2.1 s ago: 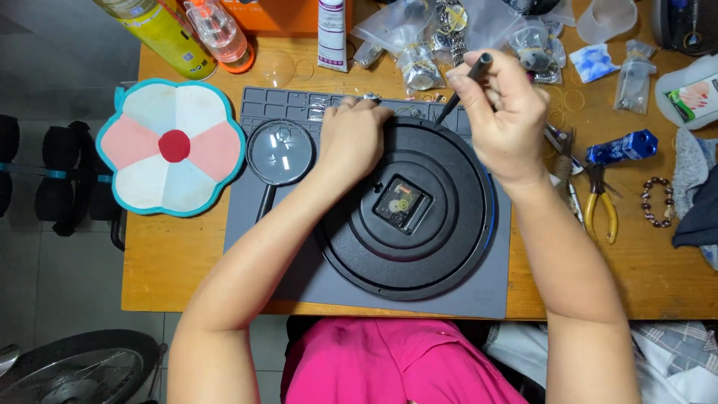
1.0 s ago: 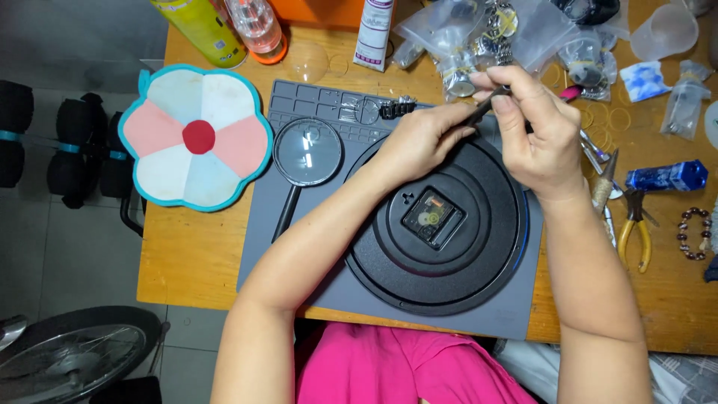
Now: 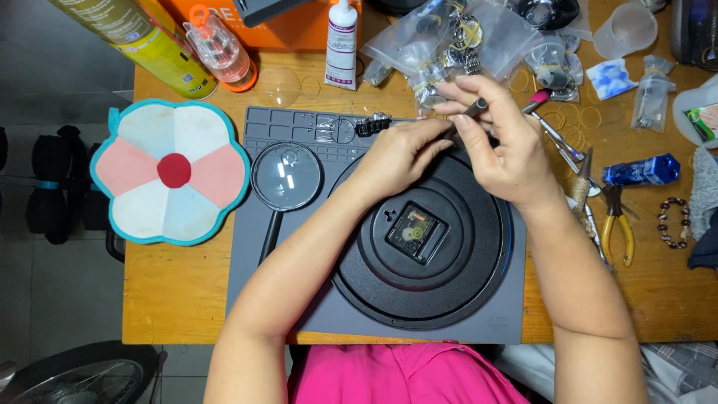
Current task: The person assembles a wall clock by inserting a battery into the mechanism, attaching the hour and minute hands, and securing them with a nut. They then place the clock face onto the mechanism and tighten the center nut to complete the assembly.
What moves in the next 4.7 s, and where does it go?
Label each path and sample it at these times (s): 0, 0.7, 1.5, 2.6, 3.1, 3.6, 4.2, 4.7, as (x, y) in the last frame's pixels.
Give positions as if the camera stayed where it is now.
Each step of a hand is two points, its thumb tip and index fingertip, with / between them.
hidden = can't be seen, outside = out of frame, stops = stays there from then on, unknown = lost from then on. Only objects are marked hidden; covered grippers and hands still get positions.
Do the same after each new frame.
round wall clock body with black back and white dial: (420, 236) (419, 235) (422, 238) (419, 281) (424, 266) (416, 262) stops
slim dark grey screwdriver: (468, 114) (459, 112) (482, 106) (538, 332) (516, 335) (443, 130) (431, 134) (412, 148)
left hand: (450, 145)/(454, 130) (447, 143)/(444, 135) (454, 140)/(443, 114) (346, 300)/(327, 264) (381, 200)/(377, 187) (415, 159)/(431, 130) (413, 163)/(425, 140) (420, 163)/(411, 158)
right hand: (458, 117)/(460, 81) (454, 114)/(460, 72) (486, 101)/(484, 78) (535, 306)/(513, 307) (522, 362)/(513, 336) (434, 130)/(453, 98) (421, 135)/(432, 109) (414, 148)/(406, 122)

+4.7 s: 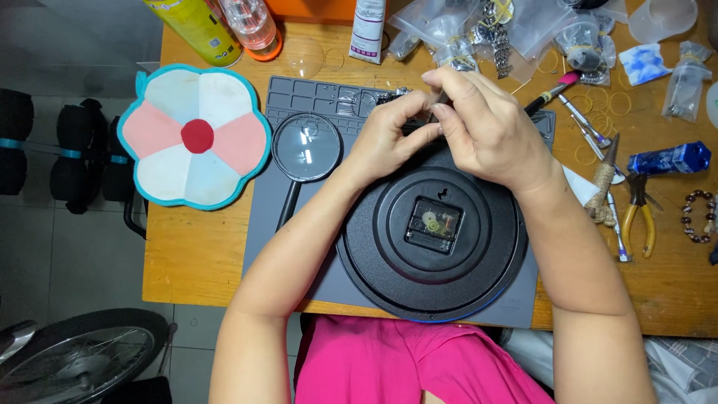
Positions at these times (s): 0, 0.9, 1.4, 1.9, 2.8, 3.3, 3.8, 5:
round wall clock body with black back and white dial: (432, 227) (435, 223) (440, 219) (441, 213) (437, 213) (434, 216) (433, 214) (435, 222)
slim dark grey screwdriver: (438, 103) (453, 89) (472, 80) (484, 84) (458, 81) (458, 76) (469, 79) hidden
left hand: (443, 126)/(434, 122) (452, 123)/(445, 117) (453, 116)/(452, 105) (455, 113)/(465, 105) (448, 111)/(457, 83) (441, 117)/(453, 90) (447, 116)/(449, 102) (329, 54)/(324, 60)
right hand: (440, 104)/(433, 75) (444, 95)/(451, 67) (455, 85)/(474, 75) (464, 85)/(473, 61) (464, 76)/(458, 62) (456, 85)/(452, 67) (448, 86)/(456, 63) unknown

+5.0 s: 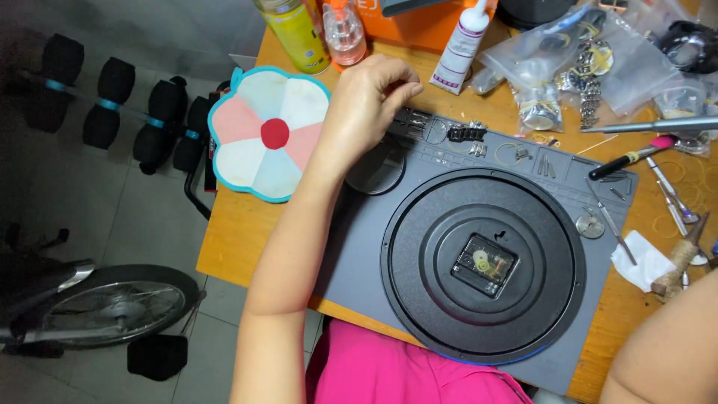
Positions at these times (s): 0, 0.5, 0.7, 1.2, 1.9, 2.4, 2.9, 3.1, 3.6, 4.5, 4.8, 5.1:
slim dark grey screwdriver: hidden hidden hidden (687, 296) (589, 313) (598, 270) (543, 240) (543, 244) (549, 247) (554, 246) (560, 249) (569, 254)
left hand: (418, 86)/(411, 91) (398, 122)/(400, 119) (397, 118)/(399, 116) (391, 244)/(388, 238) (399, 268)/(403, 242) (447, 304)/(423, 232) (446, 304)/(422, 230) (452, 295)/(429, 223) (462, 295)/(435, 221) (416, 253)/(400, 214) (417, 254)/(414, 214) (433, 267)/(434, 237)

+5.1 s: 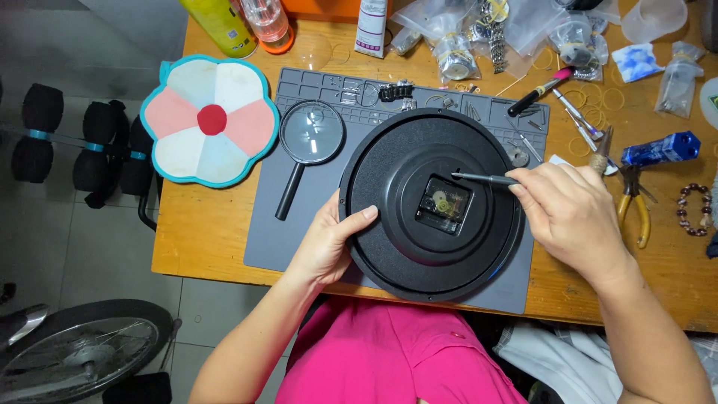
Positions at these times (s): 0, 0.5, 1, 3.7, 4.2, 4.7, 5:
round wall clock body with black back and white dial: (433, 203) (433, 203) (336, 139) hidden (351, 174) (443, 195) (446, 202)
slim dark grey screwdriver: (494, 180) (687, 157) (631, 196) outside (676, 123) (607, 175) (582, 189)
blue clock rim with clear cover: hidden hidden (438, 219) (655, 22) (630, 69) stops
left hand: (375, 212)/(374, 188) (369, 207)/(371, 188) (235, 180)/(238, 144) unknown
right hand: (517, 187)/(514, 176) (682, 183)/(674, 169) (617, 209)/(610, 206) (697, 47)/(695, 70) outside (578, 149)/(553, 172) (541, 174)/(526, 182)

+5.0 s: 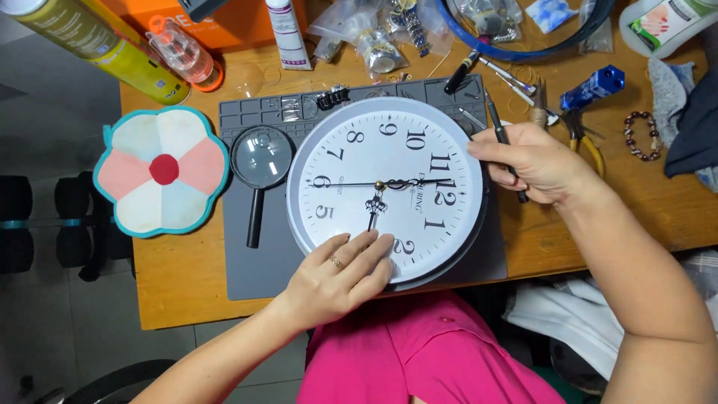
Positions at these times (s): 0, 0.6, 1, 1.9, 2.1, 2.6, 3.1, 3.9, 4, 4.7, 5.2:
round wall clock body with black back and white dial: (386, 191) (386, 192) (385, 191) (384, 212) (378, 208) (373, 209) (376, 199) (366, 193) stops
slim dark grey screwdriver: (505, 146) (493, 168) (410, 96) (357, 118) (341, 126) (508, 124) (549, 193) (492, 165) stops
thin black second hand: (342, 184) (342, 184) (342, 184) (342, 184) (342, 184) (342, 184) (342, 184) (335, 219) (330, 186) (338, 171) (337, 167)
left hand: (392, 277)/(391, 264) (355, 260)/(358, 256) (441, 252)/(454, 224) (470, 241)/(476, 221) (412, 224)/(423, 205) (298, 216)/(287, 191) (301, 215)/(289, 189) (352, 208)/(344, 184) (358, 212)/(349, 194) (359, 212)/(359, 186) (358, 211)/(359, 186)
right hand: (470, 141)/(461, 152) (466, 176)/(474, 174) (402, 110)/(411, 121) (356, 133)/(351, 132) (341, 140)/(333, 139) (499, 143)/(502, 114) (476, 134)/(481, 123) (364, 196)/(376, 192) (367, 194)/(375, 194) (377, 198)/(377, 204) (379, 199)/(376, 206)

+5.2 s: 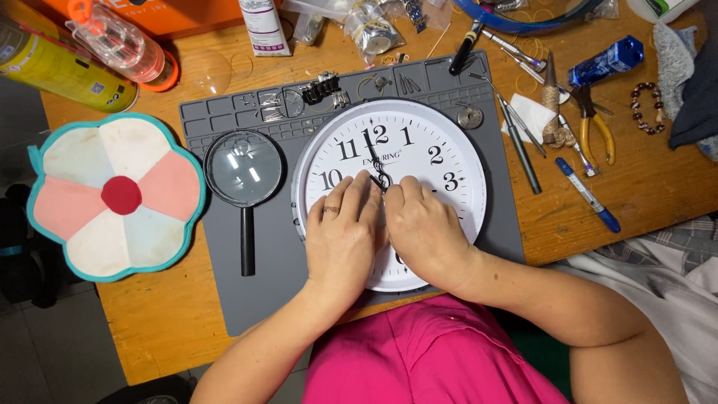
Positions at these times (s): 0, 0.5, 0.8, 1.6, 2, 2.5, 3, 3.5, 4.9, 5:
thin black second hand: (379, 184) (381, 184) (380, 184) (382, 185) (380, 187) (377, 186) (382, 188) hidden (486, 161) (486, 161)
small round metal disc: (470, 117) (470, 117) (470, 117) (470, 117) (470, 117) (470, 117) (470, 117) (470, 117) (452, 51) (437, 42)
left hand: (378, 216)/(376, 187) (384, 221)/(374, 187) (385, 223)/(375, 188) (397, 225)/(375, 189) (393, 225)/(373, 191) (389, 220)/(374, 192) (399, 221)/(375, 192) (399, 223)/(374, 187) (293, 197)/(283, 184) (294, 197)/(283, 189)
right hand: (404, 201)/(401, 210) (389, 197)/(403, 205) (395, 201)/(403, 210) (397, 209)/(411, 209) (393, 215)/(409, 215) (389, 204)/(397, 208) (389, 197)/(404, 202) (481, 83)/(496, 80) (444, 63)/(453, 51) (428, 53)/(435, 31)

